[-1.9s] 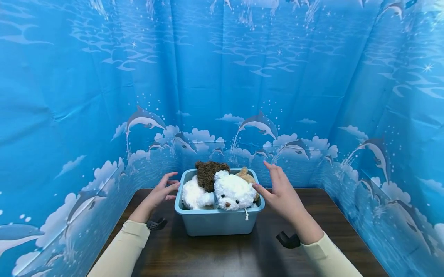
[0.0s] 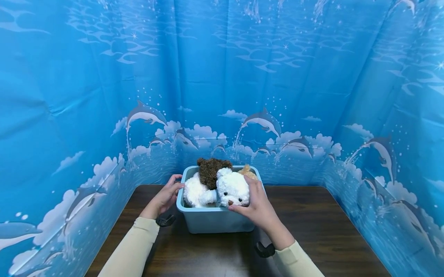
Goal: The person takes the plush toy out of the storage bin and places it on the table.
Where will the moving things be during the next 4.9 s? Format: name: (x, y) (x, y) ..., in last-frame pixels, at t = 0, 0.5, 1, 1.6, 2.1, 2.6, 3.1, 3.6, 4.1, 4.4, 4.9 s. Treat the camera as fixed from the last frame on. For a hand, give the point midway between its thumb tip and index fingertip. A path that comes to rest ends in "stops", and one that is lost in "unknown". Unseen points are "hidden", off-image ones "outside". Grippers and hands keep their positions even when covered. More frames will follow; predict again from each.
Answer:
white teddy bear with striped shirt: (232, 189) (232, 190) (232, 189) (234, 188) (234, 188) (235, 187) (242, 179) (260, 170) (306, 146) (313, 148) (323, 161)
right hand: (232, 190) (231, 192) (234, 191) (235, 190) (235, 191) (236, 189) (250, 178) (275, 172) (318, 146) (321, 144) (331, 151)

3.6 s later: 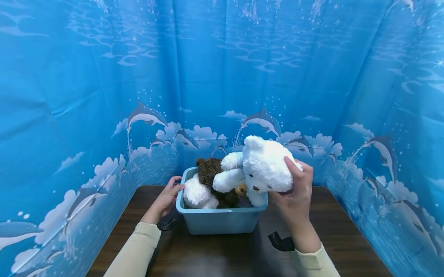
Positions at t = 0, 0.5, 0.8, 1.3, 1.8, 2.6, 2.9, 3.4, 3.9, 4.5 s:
white teddy bear with striped shirt: (257, 169) (302, 144) (311, 147) (322, 160) (324, 177) (325, 190) (325, 191) (326, 191) (329, 187) (329, 187)
right hand: (272, 171) (315, 145) (319, 143) (330, 150) (337, 168) (344, 186) (346, 188) (349, 189) (342, 197) (348, 200)

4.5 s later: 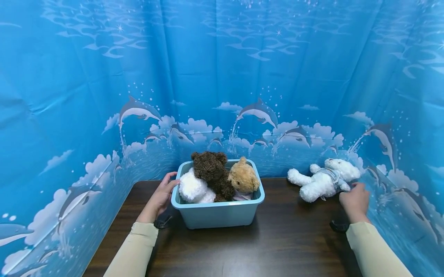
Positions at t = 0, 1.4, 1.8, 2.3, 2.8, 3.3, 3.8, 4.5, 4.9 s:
right hand: (347, 190) (257, 153) (235, 156) (220, 153) (208, 159) (208, 163) (206, 166) (207, 165) (204, 158)

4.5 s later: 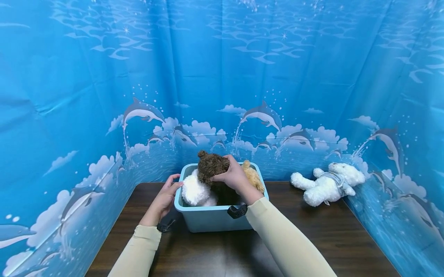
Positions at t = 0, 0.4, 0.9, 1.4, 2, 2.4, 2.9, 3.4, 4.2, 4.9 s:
dark brown teddy bear: (216, 175) (214, 169) (218, 160) (228, 153) (253, 156) (291, 163) (334, 180) (346, 198) (358, 215) (360, 219)
right hand: (211, 167) (208, 160) (212, 149) (222, 145) (258, 148) (297, 157) (344, 172) (362, 185) (380, 207) (380, 212)

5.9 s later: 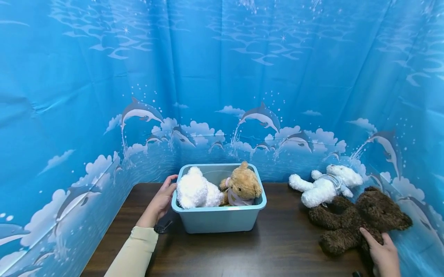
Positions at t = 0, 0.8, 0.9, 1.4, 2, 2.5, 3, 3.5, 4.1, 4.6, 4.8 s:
tan teddy bear with pink shirt: (241, 189) (241, 189) (241, 189) (241, 189) (241, 189) (241, 189) (241, 189) (240, 187) (238, 187) (239, 182) (242, 178)
right hand: (372, 233) (379, 229) (382, 226) (367, 203) (305, 175) (260, 162) (241, 161) (235, 173) (238, 176) (238, 169) (239, 166)

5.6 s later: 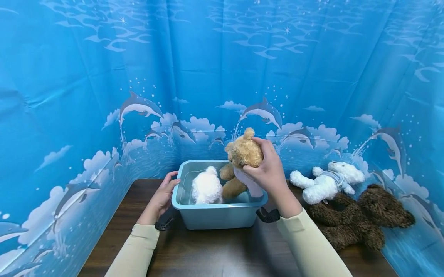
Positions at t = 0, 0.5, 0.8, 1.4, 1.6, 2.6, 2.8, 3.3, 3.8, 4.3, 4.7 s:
tan teddy bear with pink shirt: (244, 165) (273, 157) (287, 157) (304, 168) (303, 171) (296, 187) (296, 187) (295, 187) (293, 189) stops
right hand: (243, 151) (276, 145) (293, 147) (310, 155) (310, 159) (303, 174) (302, 174) (303, 176) (305, 179) stops

